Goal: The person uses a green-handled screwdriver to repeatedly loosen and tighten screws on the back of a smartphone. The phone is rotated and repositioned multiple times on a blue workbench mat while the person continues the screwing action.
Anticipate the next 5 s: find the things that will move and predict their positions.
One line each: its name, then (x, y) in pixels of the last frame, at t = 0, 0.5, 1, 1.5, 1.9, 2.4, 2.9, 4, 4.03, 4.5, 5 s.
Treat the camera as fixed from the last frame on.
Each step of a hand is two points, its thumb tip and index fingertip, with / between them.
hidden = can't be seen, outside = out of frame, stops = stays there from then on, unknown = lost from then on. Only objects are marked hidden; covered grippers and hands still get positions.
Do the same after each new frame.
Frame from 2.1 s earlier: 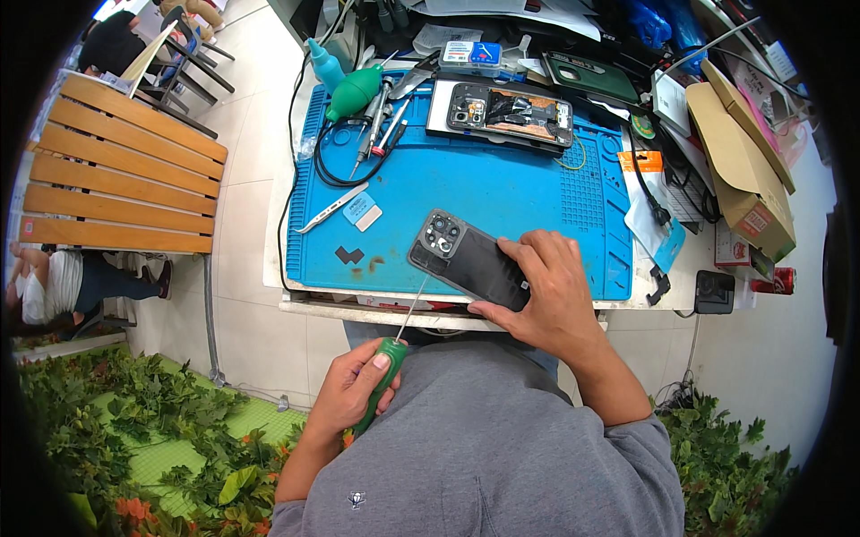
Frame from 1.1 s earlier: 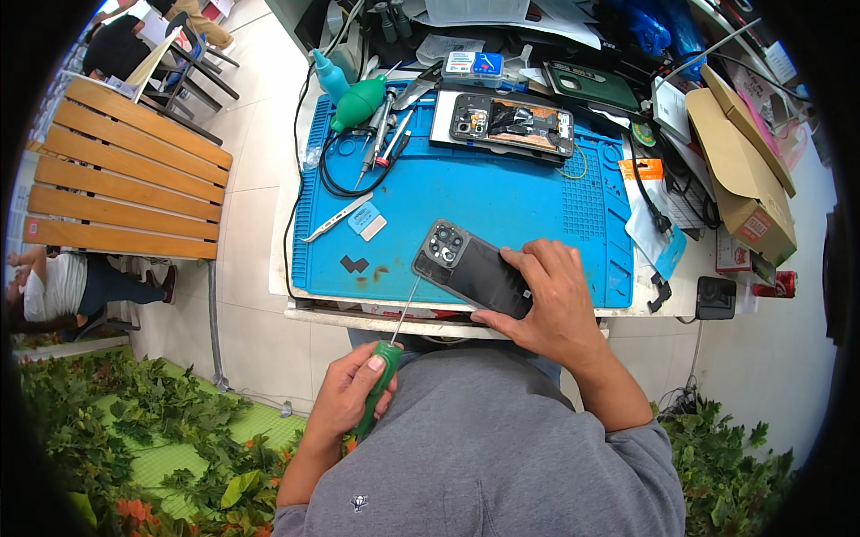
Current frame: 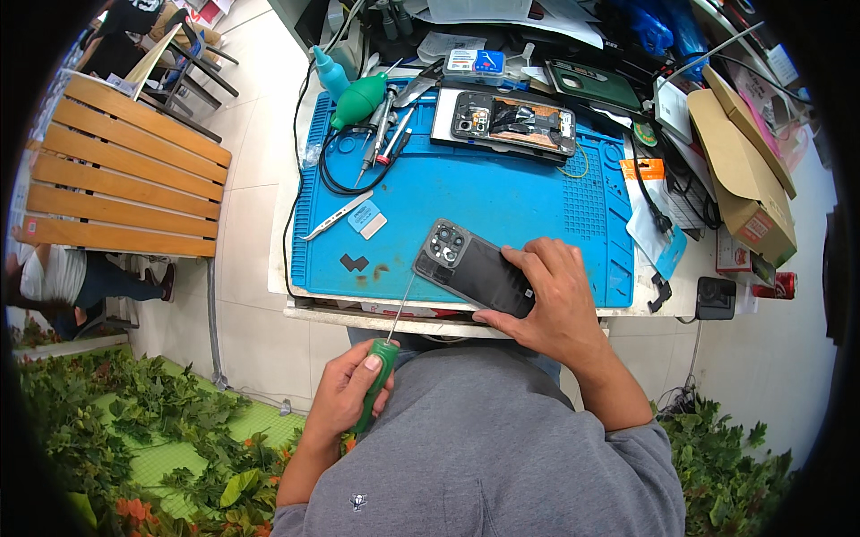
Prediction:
black smartphone back cover: (478, 273) (479, 273) (479, 272) (480, 272) (500, 279) (504, 267) stops
left hand: (374, 355)/(398, 348) (377, 352)/(399, 346) (377, 353)/(399, 347) (378, 354)/(400, 347) (374, 366)/(394, 357) (374, 369)/(385, 357) (393, 374)/(397, 360) (387, 364)/(394, 356) (387, 367)/(393, 358) (388, 365)/(395, 360) (384, 355)/(393, 350)
right hand: (482, 320)/(508, 253) (480, 322)/(508, 253) (480, 322)/(508, 253) (482, 322)/(508, 255) (534, 308)/(518, 241) (480, 314)/(445, 255) (481, 314)/(443, 262) (480, 313)/(444, 266) (480, 312)/(444, 266) (480, 315)/(443, 265) (495, 321)/(450, 269)

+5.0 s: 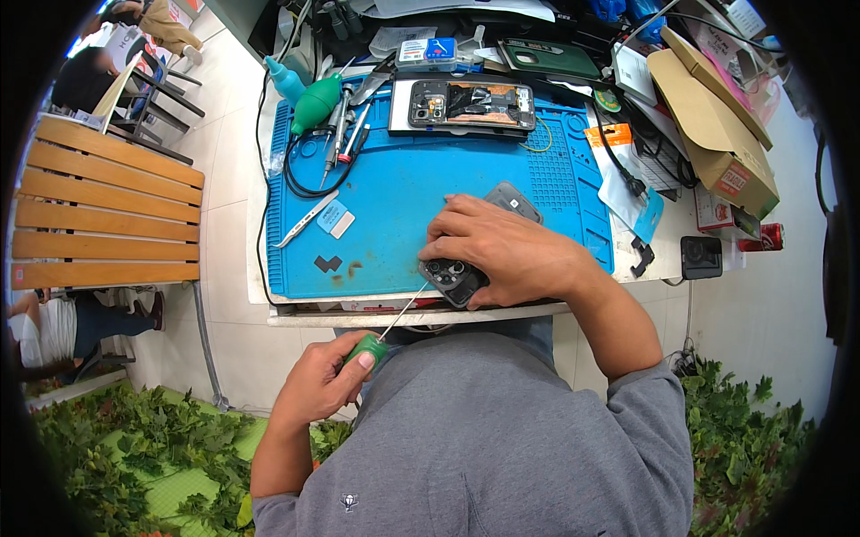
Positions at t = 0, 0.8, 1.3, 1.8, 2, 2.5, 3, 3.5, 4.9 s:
black smartphone back cover: (481, 246) (482, 243) (485, 244) (486, 247) (486, 253) (485, 263) (485, 273) (480, 285) (477, 260)
green-handled screwdriver: (365, 352) (357, 344) (367, 346) (371, 342) (372, 342) (376, 344) (385, 345) (382, 345) (350, 332)
left hand: (370, 352)/(379, 346) (359, 345)/(370, 335) (370, 347)/(380, 340) (370, 341)/(383, 337) (372, 341)/(383, 337) (374, 344)/(388, 338) (382, 341)/(398, 344) (379, 339)/(395, 339) (339, 335)/(362, 316)
right hand: (477, 305)/(424, 258) (482, 304)/(425, 259) (481, 294)/(413, 236) (475, 297)/(420, 238) (473, 304)/(421, 241) (458, 311)/(424, 240) (448, 318)/(426, 244) (434, 314)/(435, 253) (477, 301)/(444, 212)

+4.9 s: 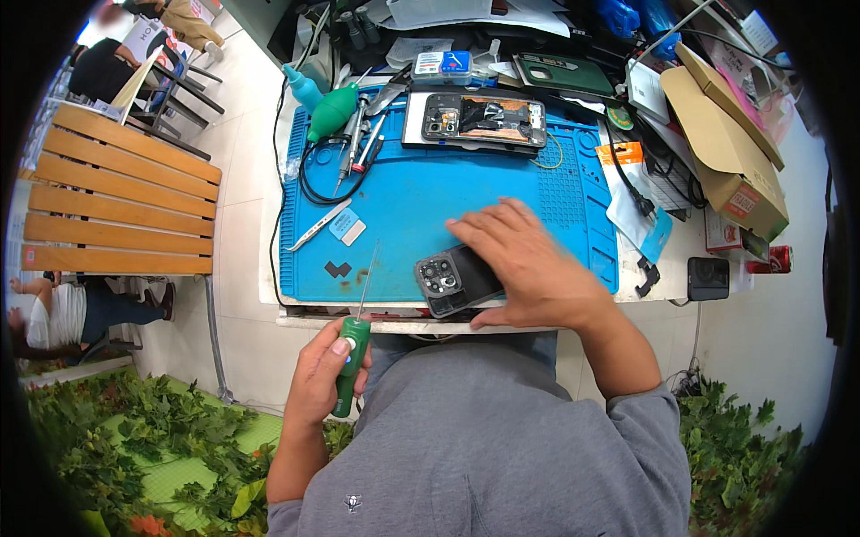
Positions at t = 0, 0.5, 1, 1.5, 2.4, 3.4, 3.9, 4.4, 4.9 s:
black smartphone back cover: (481, 274) (470, 273) (468, 269) (425, 242) (425, 240) (425, 240) (417, 238) stops
green-handled screwdriver: (355, 337) (356, 333) (348, 325) (331, 344) (373, 393) (368, 363) (360, 359) (367, 364) (368, 361)
left hand: (344, 339)/(368, 322) (357, 340)/(363, 321) (349, 330)/(356, 312) (329, 347)/(341, 330) (382, 409)/(389, 376) (370, 369)/(379, 350) (362, 366)/(371, 347) (372, 370)/(378, 352) (373, 368)/(377, 353)
right hand: (480, 313)/(450, 226) (472, 308)/(469, 248) (494, 288)/(440, 257) (446, 307)/(434, 219) (464, 384)/(478, 374) (453, 313)/(480, 232) (439, 307)/(456, 233) stops

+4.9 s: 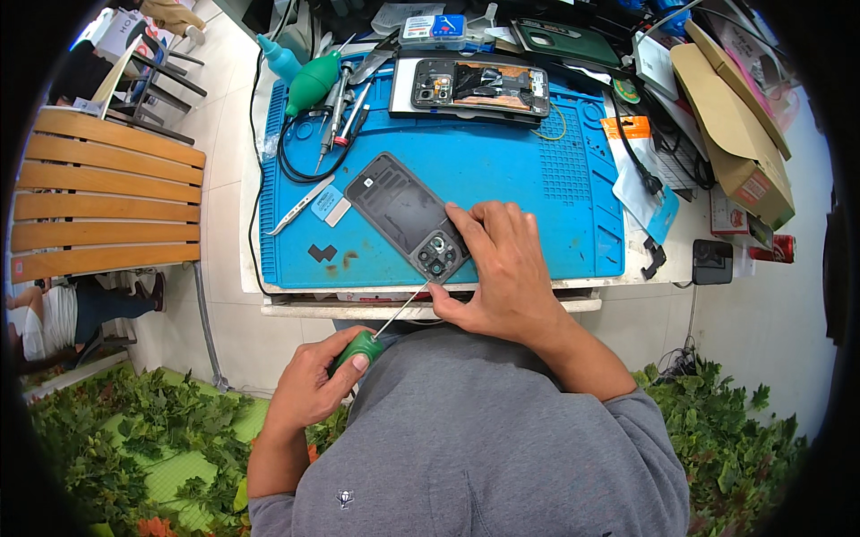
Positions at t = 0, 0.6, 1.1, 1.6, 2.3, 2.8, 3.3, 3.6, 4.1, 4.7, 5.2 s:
green-handled screwdriver: (360, 349) (358, 345) (359, 347) (355, 342) (354, 341) (355, 340) (354, 339) (355, 340) (354, 340) (349, 333) (354, 340)
left hand: (365, 357)/(369, 339) (360, 350)/(367, 334) (362, 354)/(367, 338) (357, 348)/(364, 332) (357, 347)/(362, 332) (357, 346)/(362, 326) (357, 345)/(361, 325) (357, 347)/(361, 329) (358, 349)/(360, 331) (354, 340)/(356, 323) (359, 346)/(359, 325)

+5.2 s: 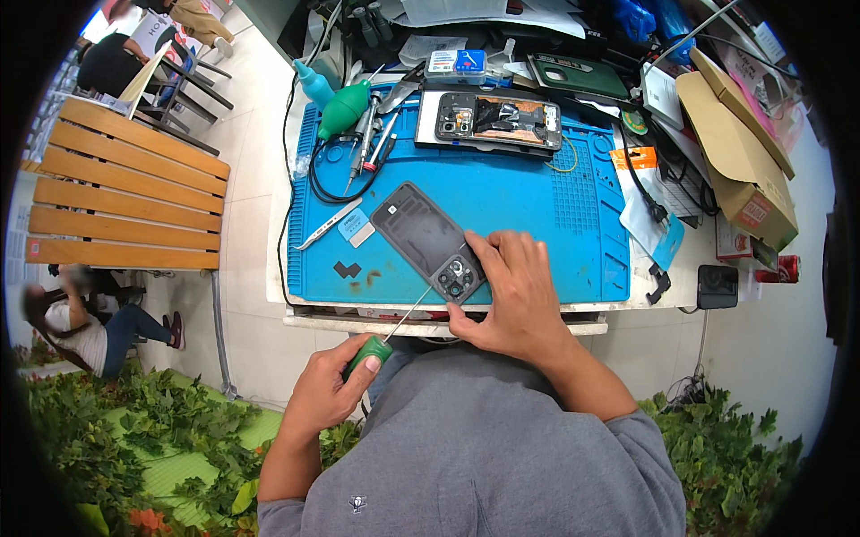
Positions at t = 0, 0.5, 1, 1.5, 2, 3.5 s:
black smartphone back cover: (429, 243) (427, 243) (427, 244) hidden hidden (444, 252)
green-handled screwdriver: (371, 354) (373, 354) (373, 355) (373, 353) (373, 352) (345, 375)
left hand: (375, 360)/(377, 341) (375, 358)/(382, 340) (375, 358)/(382, 340) (376, 357)/(381, 340) (377, 358)/(380, 340) (346, 391)/(360, 361)

